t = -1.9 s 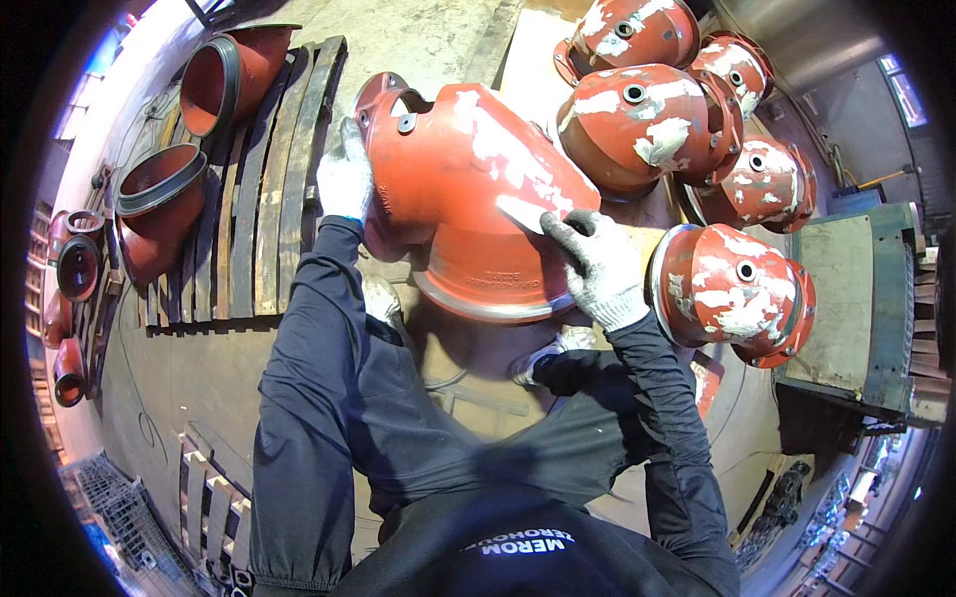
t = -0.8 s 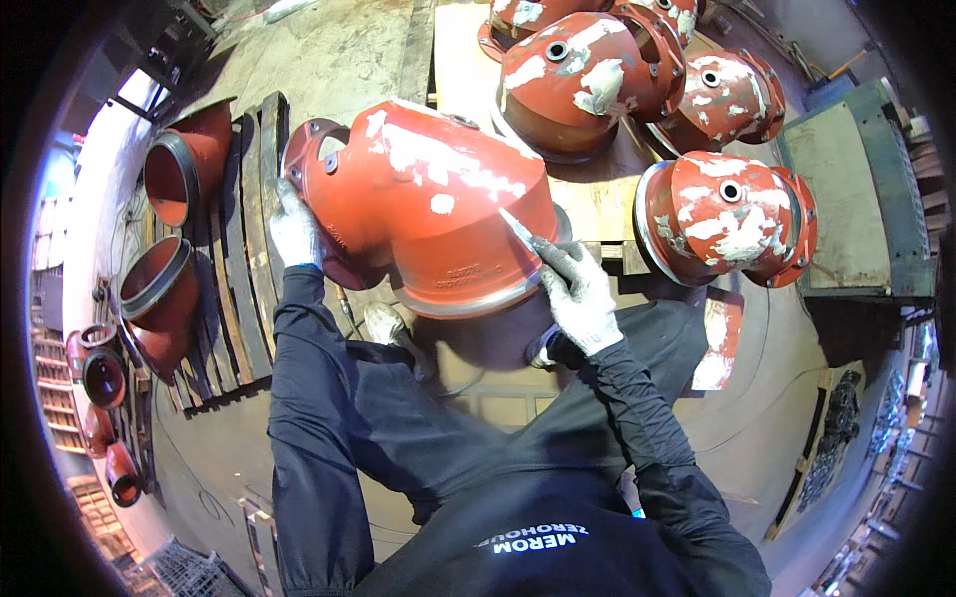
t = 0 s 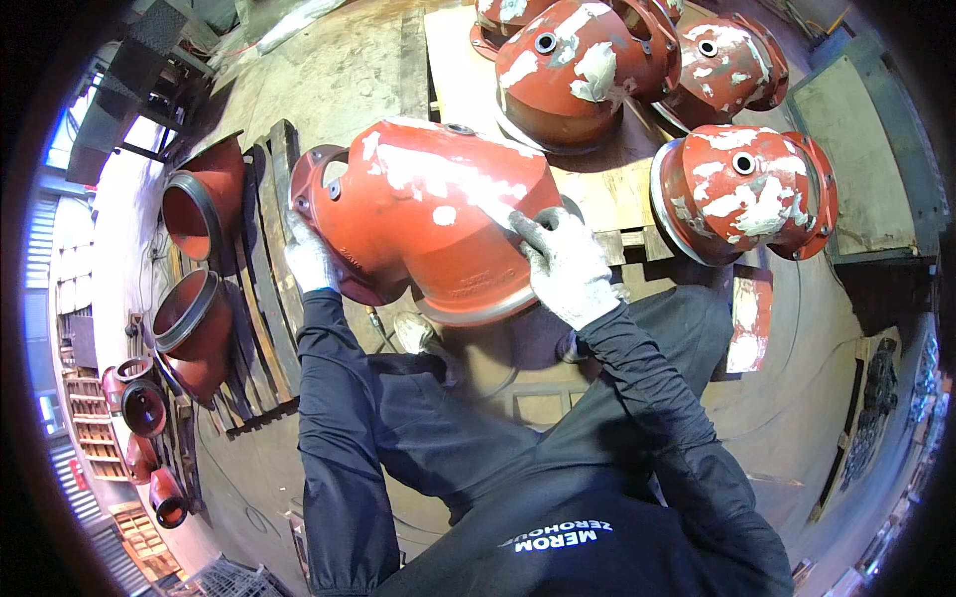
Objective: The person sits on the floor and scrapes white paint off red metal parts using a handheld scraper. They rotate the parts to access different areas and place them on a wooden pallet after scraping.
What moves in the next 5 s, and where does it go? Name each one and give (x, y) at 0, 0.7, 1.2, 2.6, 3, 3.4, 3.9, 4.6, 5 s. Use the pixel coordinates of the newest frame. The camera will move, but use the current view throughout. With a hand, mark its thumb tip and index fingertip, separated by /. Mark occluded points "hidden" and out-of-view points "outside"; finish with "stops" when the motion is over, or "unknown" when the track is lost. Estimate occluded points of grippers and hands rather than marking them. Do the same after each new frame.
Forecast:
handheld metal scraper: (506, 218) (507, 231) (510, 231) (441, 226) (447, 215) (417, 212) (428, 208) (414, 206) (422, 165)
left hand: (288, 211)/(310, 230) (284, 214)/(310, 239) (283, 214)/(311, 236) (301, 206)/(321, 229) (312, 208)/(326, 226) (325, 212)/(320, 219) (317, 206)/(327, 217) (311, 201)/(336, 217) (309, 203)/(335, 217)
right hand: (533, 253)/(512, 223) (538, 271)/(519, 238) (533, 268)/(520, 235) (465, 262)/(452, 222) (466, 253)/(457, 215) (438, 257)/(428, 224) (443, 248)/(434, 209) (454, 203)/(431, 194) (465, 168)/(433, 153)

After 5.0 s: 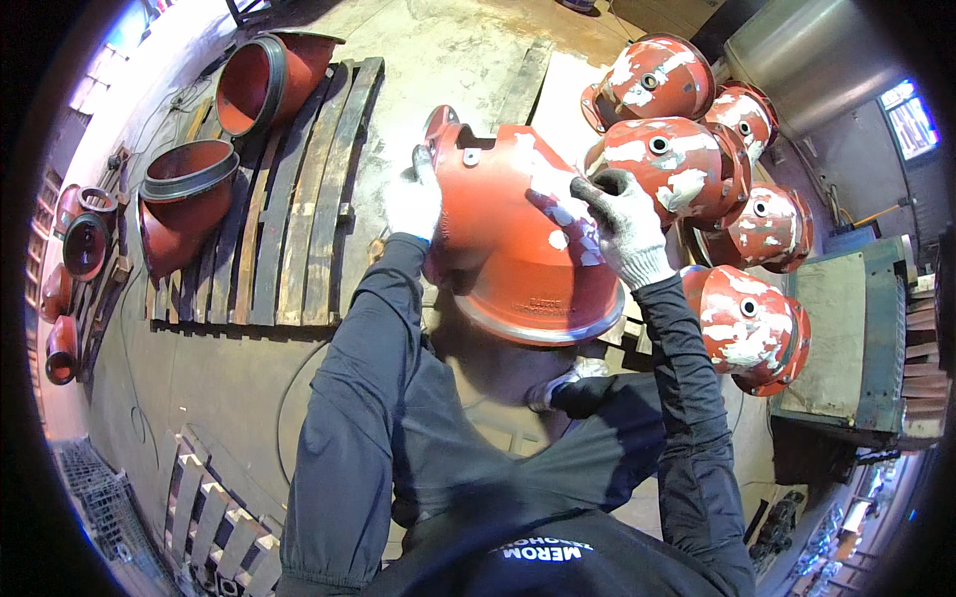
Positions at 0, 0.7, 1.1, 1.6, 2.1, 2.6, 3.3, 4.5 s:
red metal elbow with white patches: (518, 228) (504, 226) (494, 225) (487, 222) (489, 220) (471, 222) (457, 222) (446, 230)
handheld metal scraper: (562, 188) (651, 269) (576, 296) (567, 274) (567, 274) (632, 313) (598, 304) (589, 296)
left hand: (425, 149)/(427, 177) (392, 144)/(394, 184) (378, 140)/(382, 183) (374, 146)/(378, 186) (380, 144)/(381, 174) (353, 148)/(364, 160) (346, 155)/(335, 162) (322, 167)/(316, 168)
right hand: (591, 212)/(579, 186) (641, 307)/(649, 283) (581, 331)/(590, 305) (583, 301)/(578, 282) (593, 304)/(586, 275) (630, 325)/(629, 312) (591, 325)/(593, 311) (577, 316)/(587, 297)

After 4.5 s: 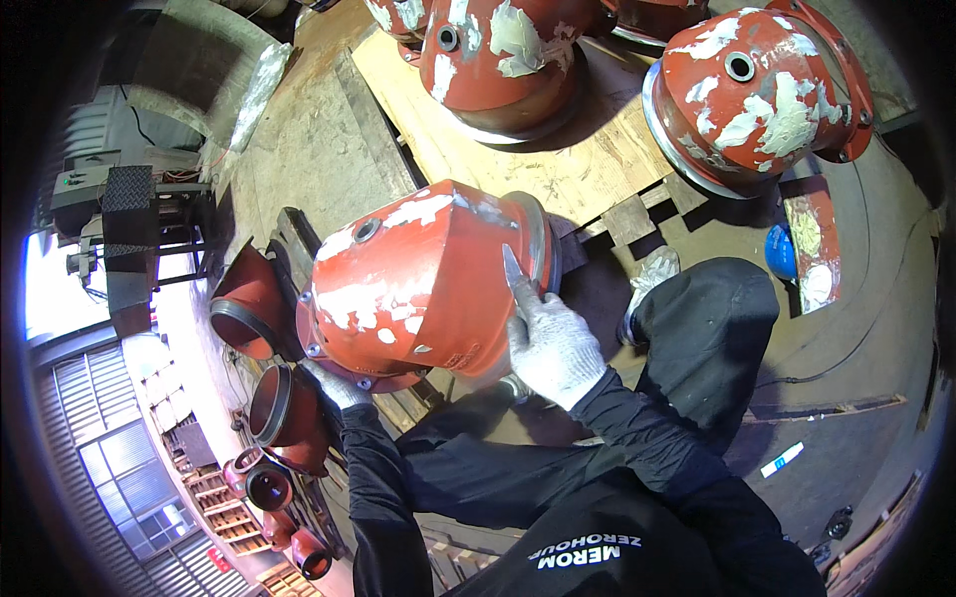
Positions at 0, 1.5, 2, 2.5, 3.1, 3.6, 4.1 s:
handheld metal scraper: (518, 281) (515, 278) (513, 245) (485, 251) (736, 187) (832, 296) (813, 236)
left hand: (303, 363)/(309, 354) (303, 362)/(314, 352) (306, 358)/(318, 340) (308, 356)/(326, 342) (310, 345)/(328, 334) (298, 343)/(315, 339) (290, 359)/(306, 351)
right hand: (516, 321)/(523, 277) (507, 328)/(532, 255) (538, 294)/(522, 252) (523, 278)/(479, 250) (731, 222)/(756, 190) (832, 311)/(841, 300) (826, 241)/(824, 228)

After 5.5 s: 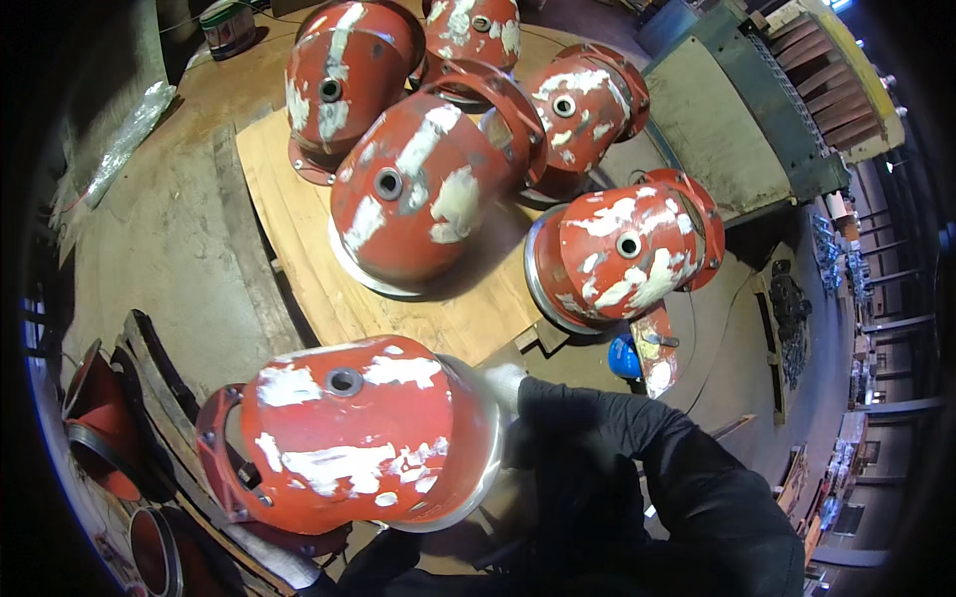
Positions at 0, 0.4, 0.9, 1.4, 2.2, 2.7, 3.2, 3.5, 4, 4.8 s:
red metal elbow with white patches: (351, 436) (366, 441) (358, 456) (344, 449) (283, 334) (229, 165) (222, 135) stops
left hand: (233, 525)/(235, 504) (227, 506)/(244, 481) (200, 442)/(231, 456) (201, 396)/(221, 400) (144, 204)/(154, 241) (178, 76)/(176, 96) (195, 64)/(196, 88) (144, 104)/(143, 110) outside outside
right hand: (476, 392)/(480, 382) (475, 392)/(480, 389) (475, 400)/(477, 407) (473, 434)/(480, 443) (407, 379)/(386, 370) (290, 213)/(280, 204) (271, 254)/(280, 255) (334, 328)/(339, 330) (602, 360)/(597, 361) (551, 365)/(547, 367)

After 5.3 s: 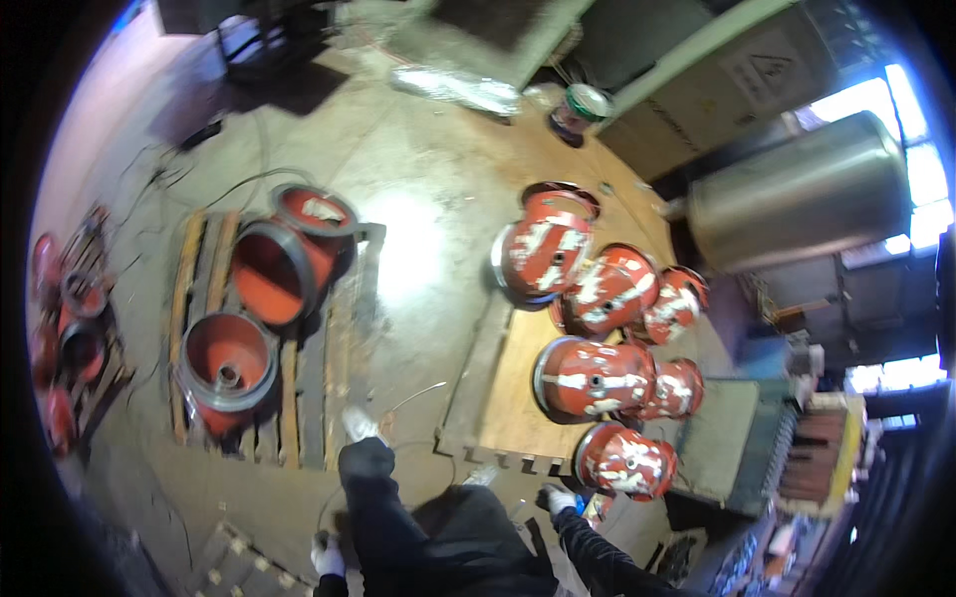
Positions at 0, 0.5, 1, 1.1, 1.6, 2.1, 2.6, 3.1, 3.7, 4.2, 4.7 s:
plain red flanged metal elbow: (227, 370) (227, 370) (230, 365) (229, 365) (228, 363) (247, 389) (244, 399) (233, 382) (240, 385) stops
plain red flanged metal elbow: (288, 257) (288, 257) (288, 257) (288, 257) (288, 257) (288, 257) (288, 257) (288, 257) (287, 263) (301, 271) (325, 279)
left hand: (330, 530)/(327, 524) (227, 433)/(208, 445) (216, 380)/(186, 402) (216, 380)/(185, 401) (215, 376)/(208, 392) (244, 433)/(211, 431) (230, 422)/(202, 388) (243, 379)/(218, 362) (238, 388)/(213, 366) stops
right hand: (543, 487)/(544, 487) (523, 467)/(523, 462) (442, 462)/(442, 458) (412, 455)/(412, 451) (261, 377)/(269, 385) (285, 430)/(284, 426) (261, 464)/(258, 461) (381, 451)/(399, 443) (297, 240)/(327, 206) (319, 266)/(345, 237) (337, 292)/(340, 299)

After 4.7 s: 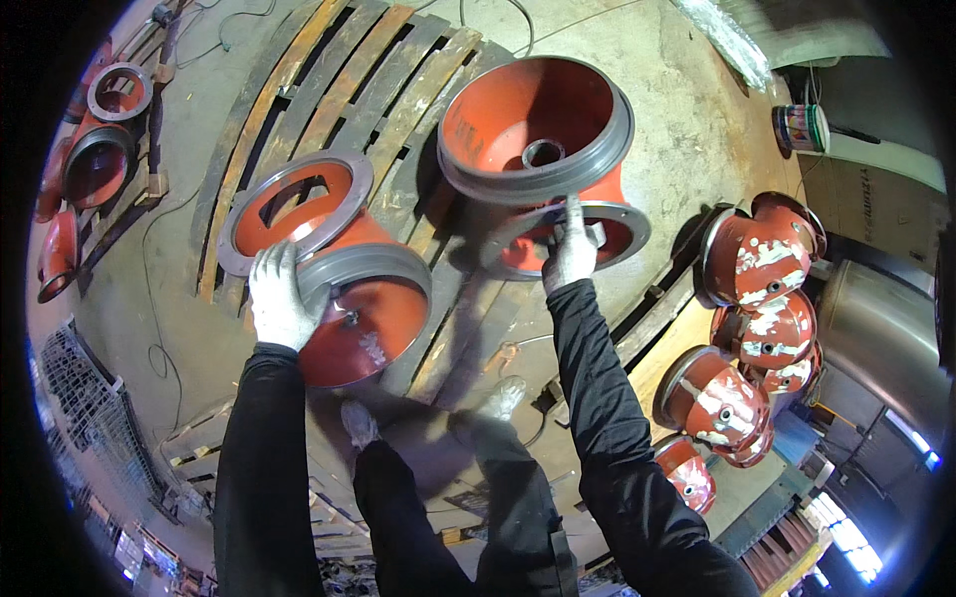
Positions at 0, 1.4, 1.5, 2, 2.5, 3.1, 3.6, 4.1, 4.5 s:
plain red flanged metal elbow: (541, 161) (557, 203) (560, 205) (569, 187) (581, 190) (581, 197) (586, 209) (606, 288) (626, 378)
left hand: (318, 286)/(292, 243) (311, 281)/(287, 241) (310, 279)/(287, 240) (348, 279)/(314, 235) (504, 199)/(523, 199) (567, 264)/(562, 275) (533, 261)/(547, 271) (580, 323)/(578, 313) (635, 406)/(633, 376)
right hand: (573, 199)/(564, 207) (621, 168)/(623, 191) (621, 169)/(621, 193) (608, 180)/(611, 194) (615, 212)/(612, 220) (624, 205)/(656, 189) (620, 213)/(633, 201) (646, 332)/(660, 328) (646, 433)/(650, 431)

